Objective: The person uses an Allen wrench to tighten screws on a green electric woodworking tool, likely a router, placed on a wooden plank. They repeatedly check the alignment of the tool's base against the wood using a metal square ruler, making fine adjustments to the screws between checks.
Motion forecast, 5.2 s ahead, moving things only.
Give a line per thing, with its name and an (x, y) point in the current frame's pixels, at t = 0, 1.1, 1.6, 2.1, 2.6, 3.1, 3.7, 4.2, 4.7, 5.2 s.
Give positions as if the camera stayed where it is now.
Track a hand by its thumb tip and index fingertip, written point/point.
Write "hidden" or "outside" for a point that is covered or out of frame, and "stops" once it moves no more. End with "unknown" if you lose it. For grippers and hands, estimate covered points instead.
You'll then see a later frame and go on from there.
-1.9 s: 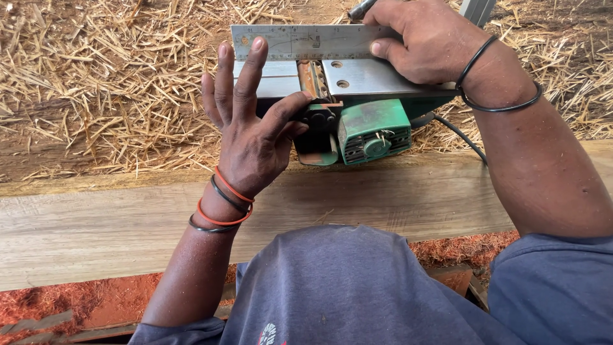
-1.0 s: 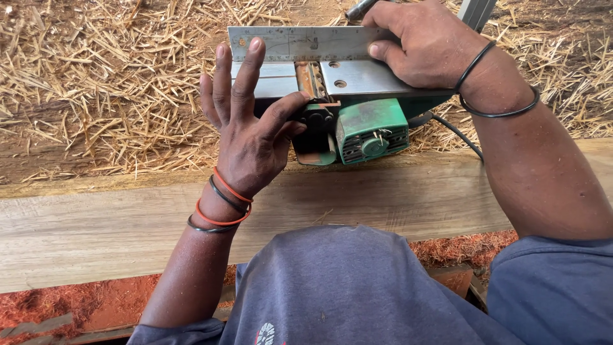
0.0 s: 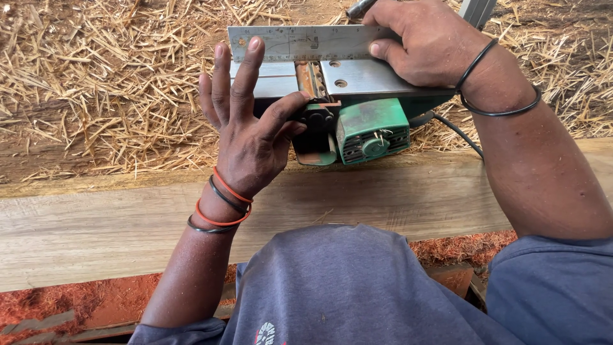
metal try square: (347, 43) (337, 48) (337, 48) (339, 47) (344, 47) outside outside stops
T-handle socket wrench: (360, 9) (360, 9) (360, 9) (360, 9) (360, 9) (360, 9) outside (298, 6) (300, 19) (293, 23)
green electric planer: (343, 103) (340, 105) (341, 104) (341, 104) (341, 103) (341, 103) (322, 96) (313, 87) stops
left hand: (306, 118)/(310, 95) (308, 113)/(314, 91) (304, 114)/(310, 97) (301, 112)/(311, 96) (301, 113)/(310, 99) (303, 118)/(301, 86) (284, 124)/(299, 90) (283, 122)/(291, 90) stops
right hand: (378, 45)/(369, 27) (374, 48)/(366, 33) (377, 47)/(368, 33) (376, 47)/(366, 32) (377, 47)/(367, 32) outside outside (339, 11)/(321, 7) (334, 23)/(321, 28) (318, 16)/(333, 23)

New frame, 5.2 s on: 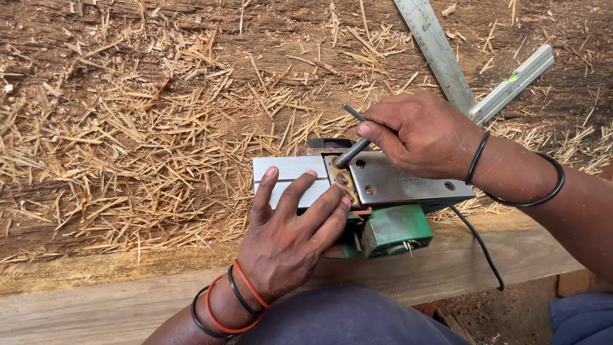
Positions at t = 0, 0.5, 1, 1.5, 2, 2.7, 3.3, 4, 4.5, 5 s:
T-handle socket wrench: (358, 147) (356, 148) (356, 146) (356, 147) (365, 178) (362, 180) (362, 179) (355, 183) (356, 181) (356, 158)
left hand: (335, 224)/(347, 196) (333, 222)/(345, 194) (335, 226)/(344, 196) (332, 228)/(345, 198) (328, 224)/(338, 200) stops
right hand: (366, 128)/(378, 134) (361, 129)/(374, 137) (361, 126)/(377, 137) (360, 132)/(373, 141) (397, 169)/(376, 170) (383, 176)/(363, 168) (380, 167)/(370, 158) (347, 155)/(376, 168) (351, 151)/(374, 167) (372, 154)/(361, 150)

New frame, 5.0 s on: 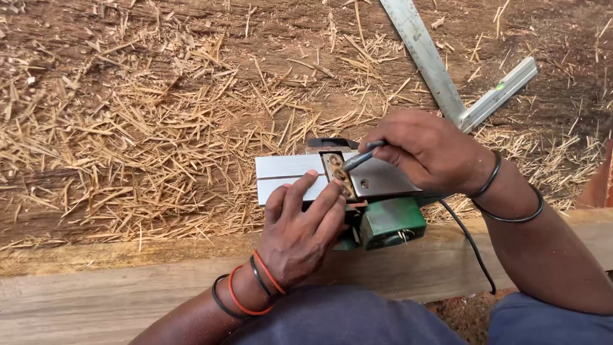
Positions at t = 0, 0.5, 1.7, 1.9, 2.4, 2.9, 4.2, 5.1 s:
T-handle socket wrench: (362, 157) (358, 161) (351, 165) (351, 166) (351, 166) (349, 166) (357, 140) (353, 150)
right hand: (377, 154)/(367, 149) (366, 144)/(344, 141) (348, 152)/(356, 152) (349, 143)/(354, 148) (351, 138)/(352, 143) (345, 138)/(346, 143) (373, 145)/(352, 72) (363, 134)/(352, 136)

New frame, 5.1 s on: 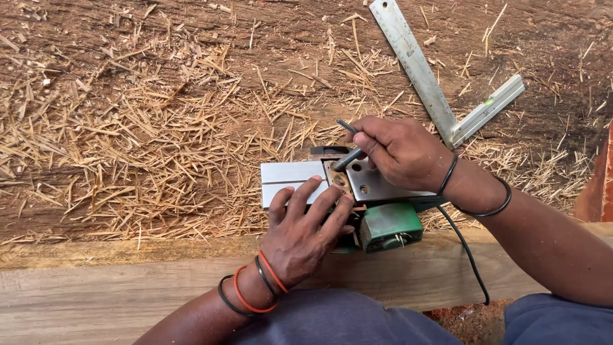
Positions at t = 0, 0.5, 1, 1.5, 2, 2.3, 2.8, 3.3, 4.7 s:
T-handle socket wrench: (352, 155) (346, 154) (347, 154) (368, 124) (357, 165) (354, 166) (356, 166) (353, 170) (363, 182)
right hand: (361, 139)/(351, 141) (352, 127)/(360, 138) (351, 123)/(363, 138) (384, 106)/(381, 118) (371, 156)/(356, 154) (369, 159)/(356, 151) (360, 147)/(370, 160) (361, 144)/(365, 153) (367, 180)/(360, 180)

